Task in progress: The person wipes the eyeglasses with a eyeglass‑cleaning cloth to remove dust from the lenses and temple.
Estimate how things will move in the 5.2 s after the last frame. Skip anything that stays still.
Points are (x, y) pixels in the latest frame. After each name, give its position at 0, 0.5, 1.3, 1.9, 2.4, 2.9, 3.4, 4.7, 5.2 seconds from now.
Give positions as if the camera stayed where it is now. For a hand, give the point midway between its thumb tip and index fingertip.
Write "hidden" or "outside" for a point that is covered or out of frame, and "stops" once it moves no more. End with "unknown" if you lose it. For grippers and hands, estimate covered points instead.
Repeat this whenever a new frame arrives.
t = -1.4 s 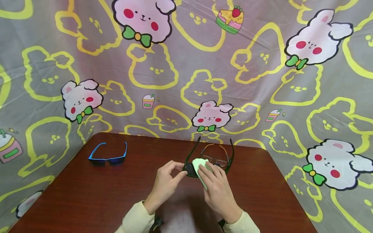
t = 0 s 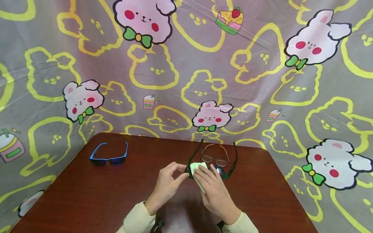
dark green sunglasses: (209, 170) (209, 169) (202, 166) (195, 164) (198, 168) (201, 168) (200, 167) (200, 171) (199, 173)
light green cleaning cloth: (198, 171) (197, 172) (198, 180) (229, 171) (227, 168) (224, 168) (217, 168) (215, 173) (217, 172)
left hand: (188, 171) (189, 172) (184, 169) (178, 167) (181, 169) stops
right hand: (197, 180) (194, 179) (199, 183) (229, 171) (229, 171) (221, 173) stops

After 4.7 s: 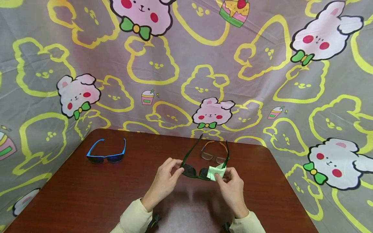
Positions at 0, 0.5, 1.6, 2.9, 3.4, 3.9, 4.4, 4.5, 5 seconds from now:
dark green sunglasses: (200, 171) (200, 173) (200, 176) (196, 179) (194, 182) (191, 183) (189, 186) (189, 187) (189, 190)
light green cleaning cloth: (216, 172) (218, 171) (222, 169) (227, 167) (233, 163) (220, 169) (205, 171) (204, 171) (200, 170)
left hand: (184, 167) (184, 170) (185, 173) (185, 176) (183, 175) (184, 174) (188, 176) (189, 177) (191, 178)
right hand: (218, 173) (220, 171) (226, 169) (231, 167) (235, 164) (222, 170) (207, 177) (205, 177) (200, 177)

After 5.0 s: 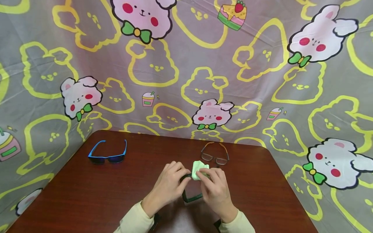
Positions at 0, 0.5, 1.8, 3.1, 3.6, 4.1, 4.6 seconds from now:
dark green sunglasses: (189, 189) (188, 193) (186, 200) (186, 199) (185, 198) (184, 201) (181, 203)
light green cleaning cloth: (199, 170) (198, 172) (198, 174) (205, 173) (208, 172) stops
left hand: (191, 177) (191, 179) (192, 182) (188, 182) (184, 182) (181, 183) (177, 182)
right hand: (199, 176) (195, 178) (195, 180) (203, 178) (206, 177) stops

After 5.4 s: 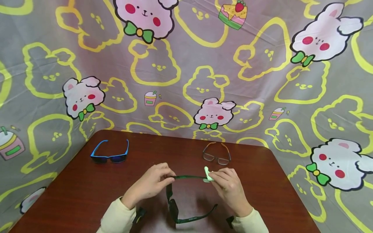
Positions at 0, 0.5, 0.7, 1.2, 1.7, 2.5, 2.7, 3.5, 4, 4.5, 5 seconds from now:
dark green sunglasses: (177, 201) (172, 184) (167, 178) (159, 167) (157, 163) (154, 160) stops
light green cleaning cloth: (208, 175) (216, 173) (214, 174) (214, 177) (214, 180) (215, 183) (216, 186) (219, 186) (224, 186) (225, 191) (224, 194)
left hand: (175, 180) (163, 167) (154, 162) (144, 158) (140, 158) (136, 159) (136, 159) (138, 158) (152, 150) (190, 158) (202, 153)
right hand: (208, 178) (215, 174) (214, 175) (214, 177) (214, 178) (213, 180) (213, 180) (219, 184) (223, 185) (226, 190) (223, 193)

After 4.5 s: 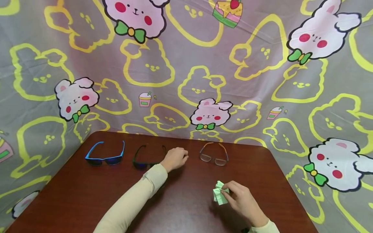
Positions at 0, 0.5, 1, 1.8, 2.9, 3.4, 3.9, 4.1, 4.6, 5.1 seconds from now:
light green cleaning cloth: (220, 194) (220, 197) (218, 198) (217, 195) (218, 195) (223, 194) (222, 184) (221, 179) (222, 169) (216, 167)
clear eyeglasses with orange temples: (214, 157) (214, 157) (214, 157) (214, 159) (201, 158) (197, 159) (196, 162) (199, 164) (206, 170) (207, 172)
left hand: (186, 159) (199, 154) (202, 154) (204, 158) (194, 156) (183, 158) (181, 163) (183, 165) (191, 170) (194, 171)
right hand: (221, 192) (219, 195) (218, 197) (218, 195) (219, 193) (223, 190) (224, 184) (226, 179) (225, 169) (213, 171)

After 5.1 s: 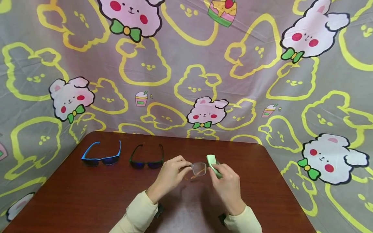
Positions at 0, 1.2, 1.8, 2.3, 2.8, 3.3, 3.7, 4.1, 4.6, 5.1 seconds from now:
light green cleaning cloth: (213, 164) (204, 159) (203, 159) (200, 160) (199, 162) (200, 163) (202, 163) (206, 160) (220, 161) (226, 161)
left hand: (192, 168) (192, 165) (192, 163) (190, 162) (189, 161) (193, 165) (193, 167) (193, 169) (189, 168) (188, 168)
right hand: (210, 168) (209, 168) (208, 169) (204, 170) (202, 173) (202, 173) (203, 172) (210, 165) (225, 162) (231, 161)

